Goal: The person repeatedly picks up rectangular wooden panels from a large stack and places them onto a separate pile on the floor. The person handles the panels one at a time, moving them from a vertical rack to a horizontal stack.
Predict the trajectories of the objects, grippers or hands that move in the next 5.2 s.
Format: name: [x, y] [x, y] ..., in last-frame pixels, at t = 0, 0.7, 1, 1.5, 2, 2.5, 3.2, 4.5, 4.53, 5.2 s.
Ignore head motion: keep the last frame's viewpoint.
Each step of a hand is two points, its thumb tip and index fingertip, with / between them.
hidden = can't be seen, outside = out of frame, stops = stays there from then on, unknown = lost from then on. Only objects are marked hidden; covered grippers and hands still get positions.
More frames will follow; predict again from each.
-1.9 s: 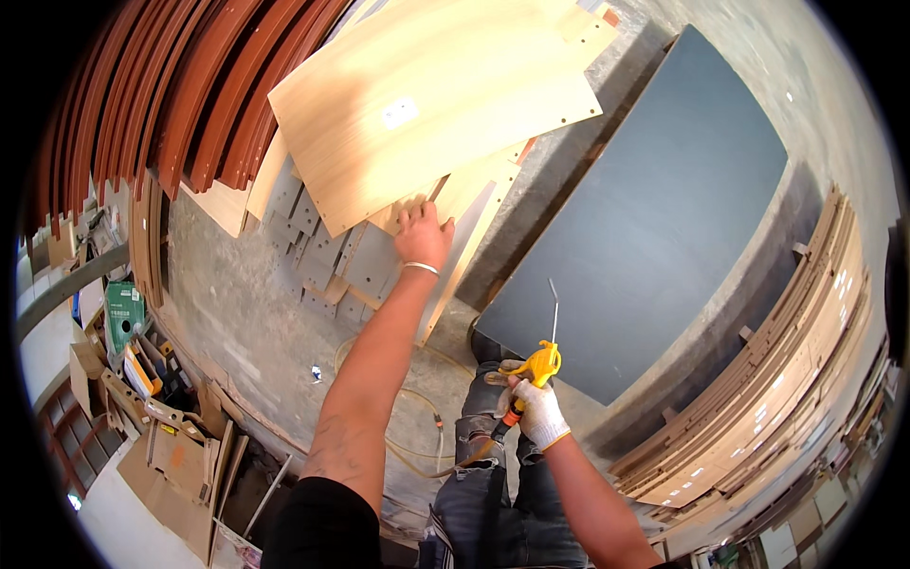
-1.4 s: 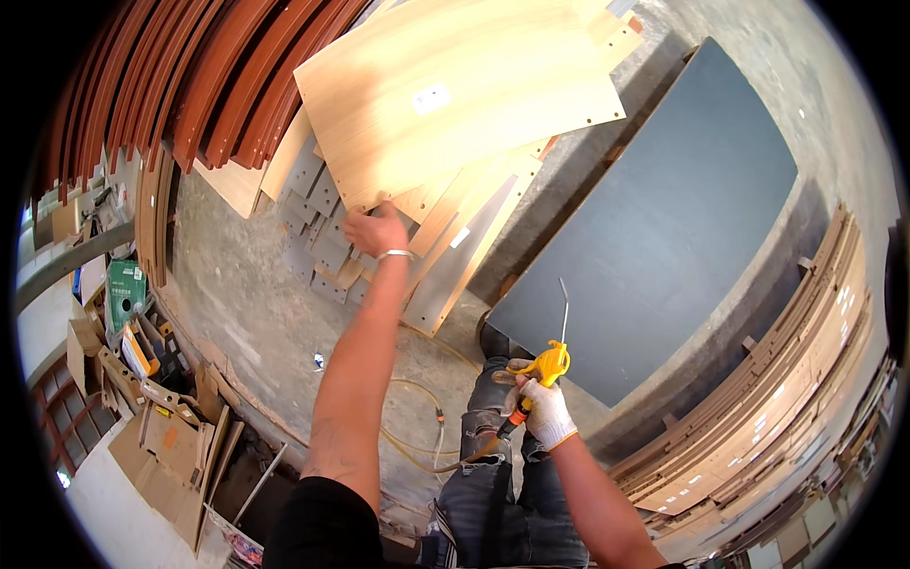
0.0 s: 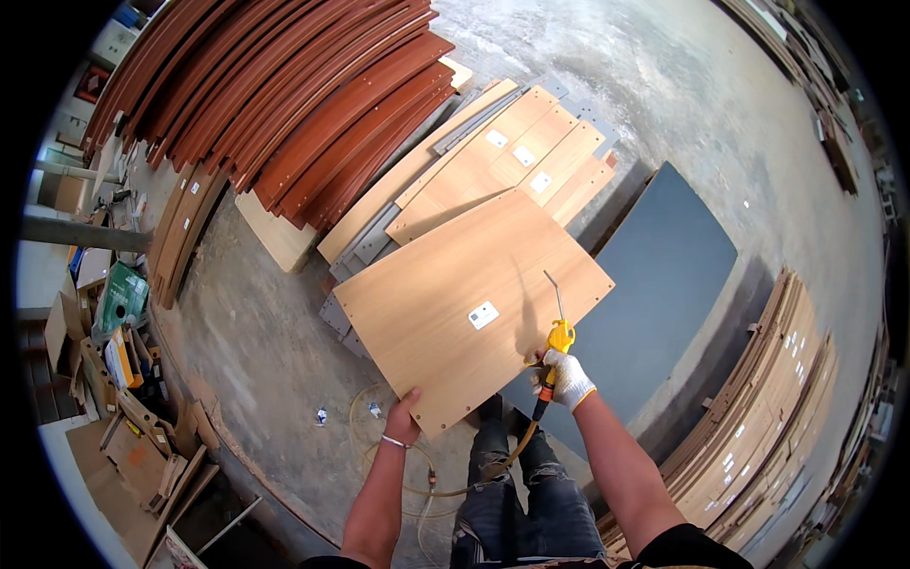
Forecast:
yellow air blow gun: [560, 339] [524, 417] [542, 464] [482, 567] outside outside outside outside outside [567, 483]
yellowish air hose: [462, 491] [378, 486] [429, 531] outside outside outside outside [458, 564] [459, 562] [396, 451]
wide light wood panel: [473, 306] [469, 286] [373, 561] outside outside outside outside outside outside hidden
left hand: [417, 389]/[424, 378] [454, 366]/[452, 349] outside outside outside outside outside outside outside [472, 443]/[480, 441]
right hand: [544, 355]/[538, 354] [510, 440]/[507, 439] [521, 483]/[514, 480] outside outside outside outside outside outside [563, 495]/[559, 487]

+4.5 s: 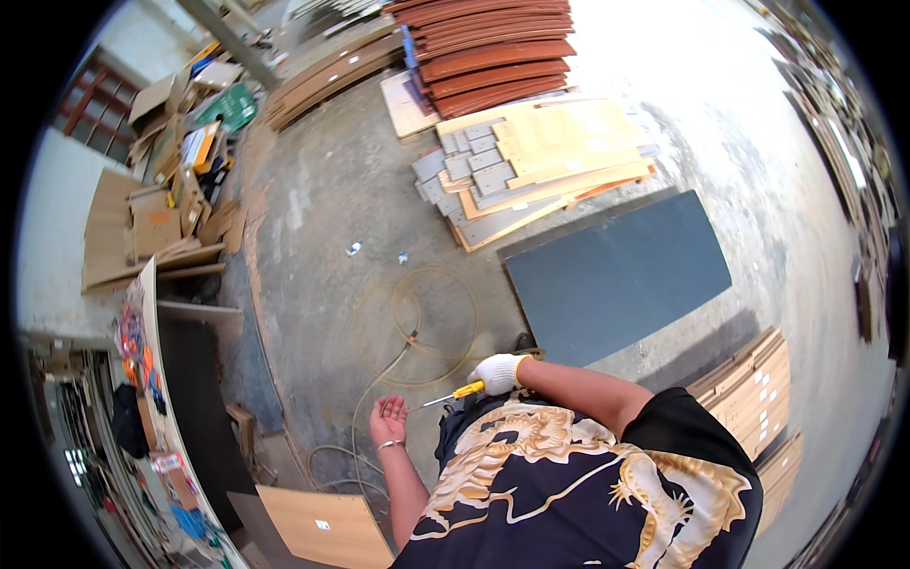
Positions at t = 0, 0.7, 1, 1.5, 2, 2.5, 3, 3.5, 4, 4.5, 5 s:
yellow air blow gun: [468, 390] [544, 297] [559, 305] [580, 281] [534, 257] [529, 247] [532, 252] [525, 263] [548, 254] [576, 230] [549, 216]
yellowish air hose: [424, 327] [443, 204] [443, 213] [528, 267] [463, 203] [469, 209] [463, 193] [464, 221] [459, 204] [537, 233] [455, 181]
narrow light wood strip: hidden hidden [577, 172] [577, 172] [572, 170] [577, 157] [568, 169] [564, 161] [575, 142] [579, 130] [572, 108]
long light wood plank: hidden hidden [583, 149] [583, 149] [583, 149] [583, 149] [583, 149] [574, 157] [582, 139] [586, 130] [583, 104]
left hand: [374, 404]/[382, 399] [492, 231]/[496, 238] [493, 232]/[493, 237] [514, 202]/[503, 193] [517, 202]/[511, 190] [531, 187]/[524, 165] [514, 213]/[511, 189] [533, 189]/[518, 187] [542, 171]/[542, 180] [540, 155]/[539, 166] [533, 136]/[532, 132]
right hand: [487, 392]/[477, 389] [537, 303]/[536, 299] [545, 306]/[543, 309] [566, 278]/[560, 283] [527, 256]/[525, 261] [525, 245]/[522, 250] [527, 250]/[525, 254] [519, 261]/[517, 266] [539, 253]/[537, 255] [564, 229]/[561, 232] [542, 218]/[541, 219]

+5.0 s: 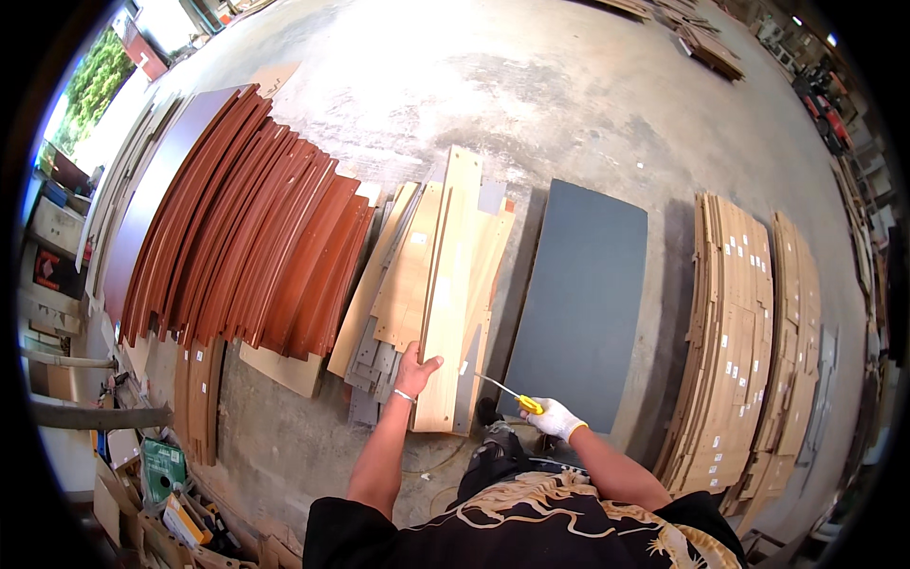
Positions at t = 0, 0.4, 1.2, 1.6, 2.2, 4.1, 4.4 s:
yellow air blow gun: [529, 405] [509, 406] [552, 483] [570, 508] [548, 547] [593, 377] [575, 375]
yellowish air hose: [441, 462] [442, 477] [529, 546] [505, 543] outside [497, 501] [454, 477]
narrow light wood strip: [445, 292] [326, 225] [339, 513] outside outside hidden hidden
long light wood plank: [455, 284] [335, 223] [387, 561] outside outside hidden hidden
left hand: [445, 357]/[437, 348] [402, 328]/[380, 298] [395, 532]/[398, 520] outside outside [525, 525]/[510, 519] [486, 482]/[476, 476]
right hand: [528, 416]/[525, 413] [506, 417]/[511, 411] [559, 487]/[552, 483] [578, 515]/[570, 511] [562, 548]/[557, 545] [589, 390]/[592, 400] [570, 391]/[569, 396]

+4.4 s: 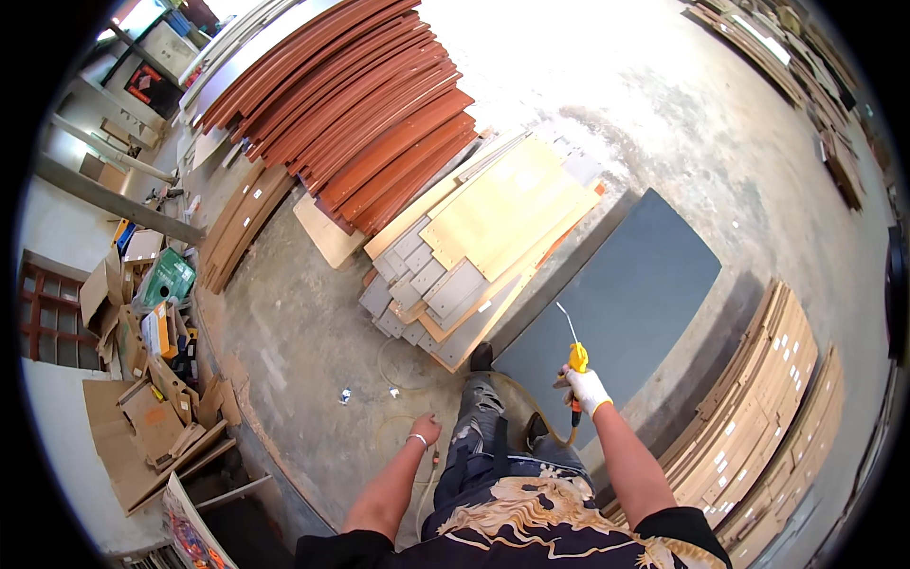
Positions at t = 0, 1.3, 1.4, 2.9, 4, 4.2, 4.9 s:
yellow air blow gun: [577, 357] [508, 374] [507, 374] [504, 347] [532, 325] [522, 339] [519, 353]
yellowish air hose: [412, 391] [422, 355] [421, 356] [426, 340] [430, 345] [427, 329] [410, 347]
light wood plank with corner holes: [505, 206] [502, 197] [500, 195] [506, 205] [516, 220] [500, 206] [431, 209]
light wood plank with corner holes: [483, 189] [483, 189] [483, 189] [509, 214] [520, 229] [506, 217] [436, 218]
left hand: [440, 422]/[435, 412] [466, 260]/[452, 232] [463, 256]/[449, 228] [448, 273]/[443, 266] [486, 251]/[479, 244] [459, 260]/[451, 250] [417, 217]/[426, 226]
right hand: [565, 370]/[561, 376] [499, 380]/[499, 383] [498, 381]/[498, 383] [499, 351]/[499, 356] [521, 330]/[522, 336] [516, 341]/[517, 349] [509, 358]/[510, 363]

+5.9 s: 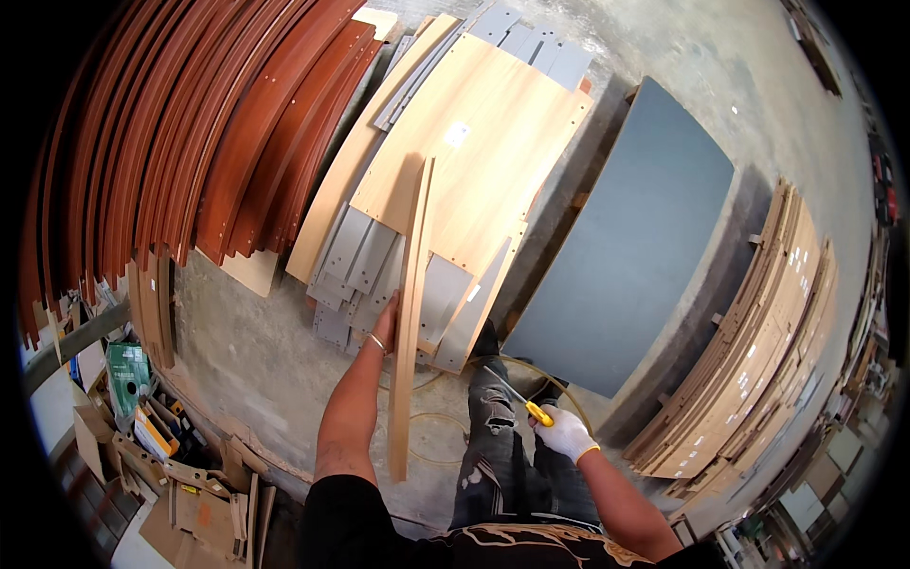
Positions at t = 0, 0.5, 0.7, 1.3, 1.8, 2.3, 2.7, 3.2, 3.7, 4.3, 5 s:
yellow air blow gun: [539, 414] [531, 419] [535, 419] [542, 404] [531, 419] [662, 360] [589, 447] [576, 519] [562, 532] outside [556, 548]
yellowish air hose: [547, 378] [544, 380] [542, 379] [529, 369] [569, 389] [619, 447] [537, 515] [498, 534] [509, 551] outside [522, 560]
light wood plank with corner holes: [408, 306] [401, 303] [390, 304] [408, 296] [413, 357] [516, 508] outside outside outside outside outside
light wood plank with corner holes: [417, 306] [420, 305] [421, 300] [434, 289] [428, 326] [465, 375] [477, 461] outside outside outside outside
left hand: [402, 294]/[426, 308] [400, 293]/[421, 323] [405, 292]/[423, 330] [404, 283]/[419, 298] [399, 337]/[398, 341] [453, 450]/[431, 451] [487, 506]/[471, 504] outside outside outside outside
right hand: [537, 423]/[539, 420] [530, 427]/[533, 424] [532, 429]/[533, 428] [541, 414]/[541, 413] [546, 432]/[546, 427] [647, 379]/[644, 382] [591, 457]/[598, 449] [582, 523]/[581, 510] [568, 536]/[567, 526] [556, 568]/[556, 563] [568, 548]/[570, 540]

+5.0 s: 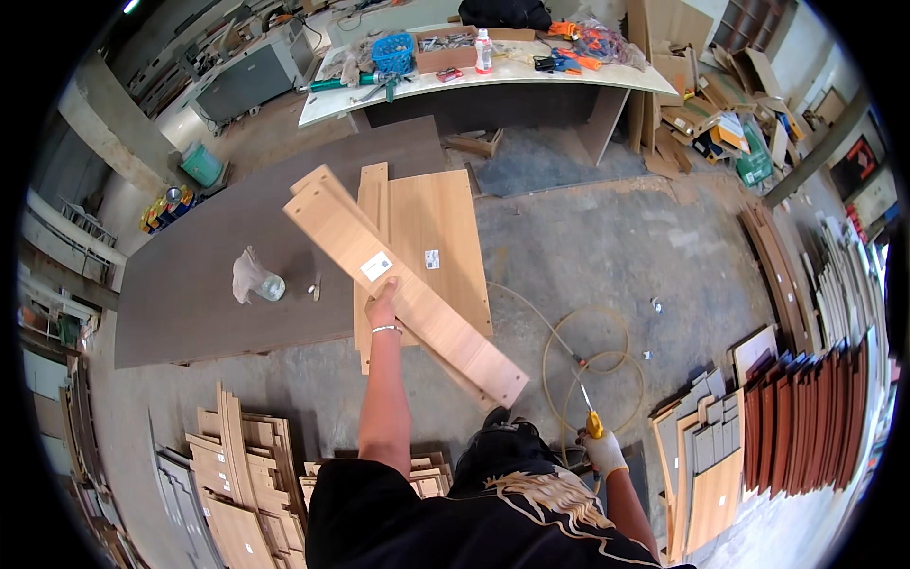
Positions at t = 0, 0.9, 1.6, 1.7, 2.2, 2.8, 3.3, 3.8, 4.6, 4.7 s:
yellow air blow gun: [594, 424] [601, 455] [595, 474] [592, 463] [606, 469] [631, 536] [639, 498] [644, 503] [664, 512] [669, 505]
yellowish air hose: [593, 370] [596, 354] [621, 383] [627, 382] [655, 416] [701, 415] [702, 412] [698, 417] [713, 409] [718, 405]
light wood plank with corner holes: [398, 289] [431, 241] [434, 245] [435, 250] [435, 250] hidden hidden hidden hidden hidden
light wood plank with corner holes: [402, 287] [425, 256] [403, 249] [378, 253] hidden hidden hidden hidden hidden hidden
wide light wood panel: [715, 501] [715, 501] [715, 501] [715, 501] [715, 501] [715, 501] [711, 502] [707, 487] [737, 490] [741, 488]
left hand: [392, 277]/[384, 278] [440, 283]/[414, 258] [403, 285]/[392, 258] [387, 284]/[375, 259] [597, 391]/[594, 389] [658, 455]/[652, 454] [680, 470]/[673, 470] [662, 449]/[653, 445] [710, 467]/[705, 467] [717, 472]/[714, 472]
right hand: [585, 434]/[583, 438] [589, 464]/[587, 464] [589, 479]/[591, 477] [587, 470]/[587, 467] [603, 481]/[600, 478] [634, 529]/[626, 527] [644, 493]/[639, 491] [649, 499]/[643, 496] [670, 504]/[660, 504] [672, 503]/[665, 503]

